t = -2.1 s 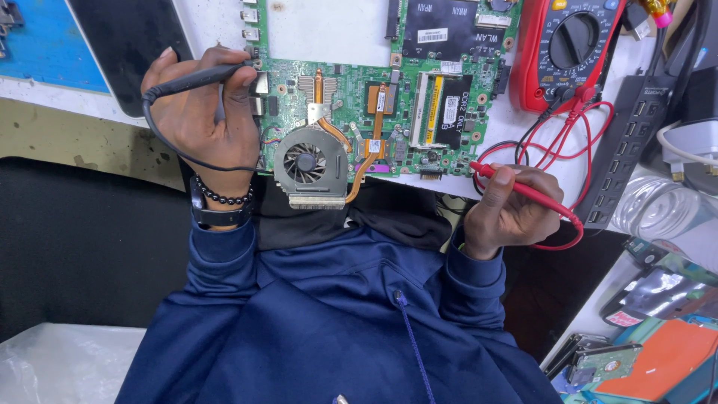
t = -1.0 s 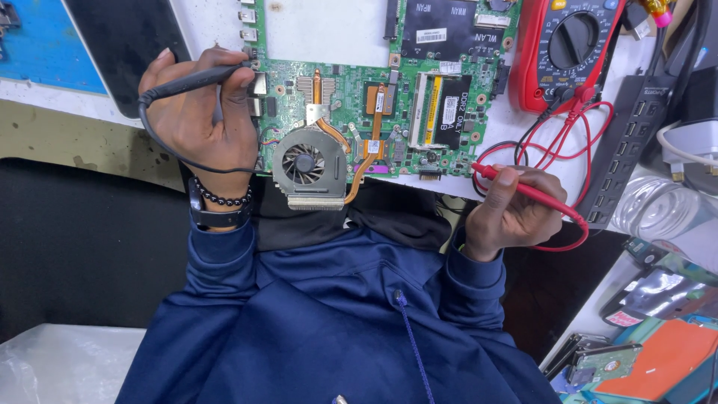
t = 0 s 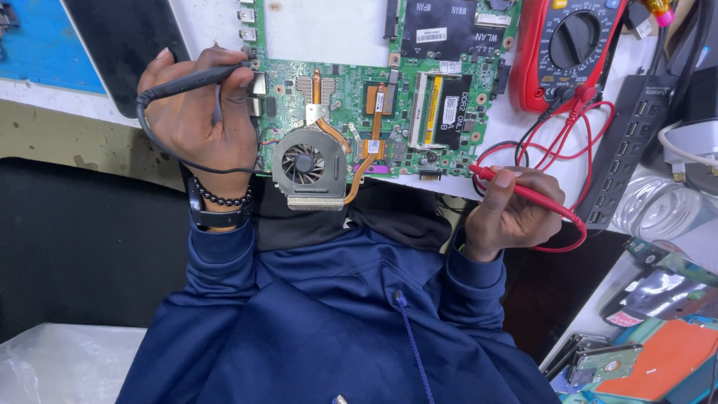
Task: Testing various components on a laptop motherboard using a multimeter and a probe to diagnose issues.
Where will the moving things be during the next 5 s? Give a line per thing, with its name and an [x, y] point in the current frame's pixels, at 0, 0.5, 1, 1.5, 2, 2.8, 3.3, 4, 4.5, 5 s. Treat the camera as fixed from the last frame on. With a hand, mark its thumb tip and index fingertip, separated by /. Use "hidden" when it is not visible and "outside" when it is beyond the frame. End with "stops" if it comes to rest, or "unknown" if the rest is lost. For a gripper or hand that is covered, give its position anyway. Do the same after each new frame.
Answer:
red multimeter probe: [524, 192] [523, 192] [524, 192] [529, 192] [525, 190] [525, 190] [541, 196] [538, 195] [537, 196] [531, 196]
right hand: [509, 170]/[516, 177] [509, 170]/[515, 179] [510, 172]/[518, 180] [516, 171]/[519, 180] [511, 171]/[516, 179] [512, 170]/[516, 179] [535, 179]/[532, 183] [530, 177]/[529, 182] [529, 179]/[527, 185] [520, 176]/[522, 184]

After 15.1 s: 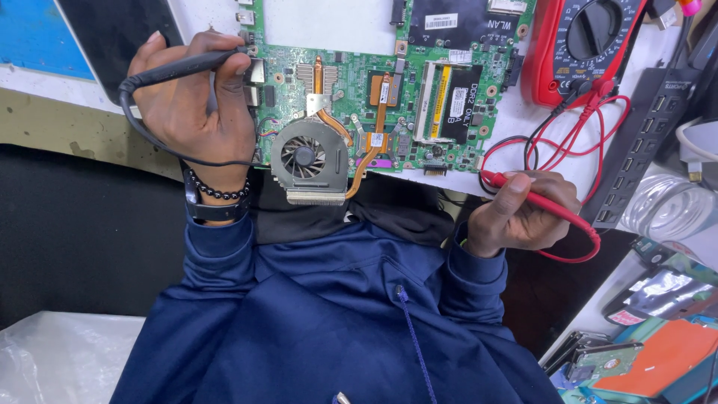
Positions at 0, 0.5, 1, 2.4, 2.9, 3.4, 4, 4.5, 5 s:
red multimeter probe: [533, 199] [536, 203] [532, 199] [532, 198] [534, 203] [532, 199] [522, 199] [520, 196] [502, 193]
right hand: [525, 176]/[527, 188] [532, 180]/[531, 192] [524, 177]/[529, 190] [526, 177]/[527, 187] [530, 181]/[533, 193] [527, 178]/[528, 188] [514, 177]/[522, 185] [511, 173]/[517, 184] [477, 174]/[493, 174]

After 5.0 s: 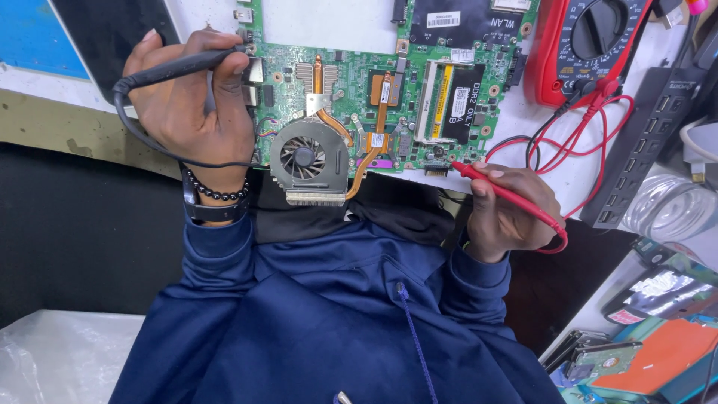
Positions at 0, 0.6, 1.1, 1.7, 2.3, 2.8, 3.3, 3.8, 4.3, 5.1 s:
red multimeter probe: [505, 194] [505, 196] [504, 197] [499, 197] [498, 197] [498, 197] [496, 197] [517, 199] [523, 189] [522, 187]
right hand: [480, 174]/[495, 175] [483, 176]/[500, 179] [482, 177]/[499, 178] [475, 183]/[492, 181] [473, 182]/[493, 180] [473, 182]/[491, 182] [471, 181]/[491, 180] [502, 183]/[520, 188] [509, 173]/[522, 178] [507, 168]/[522, 176]

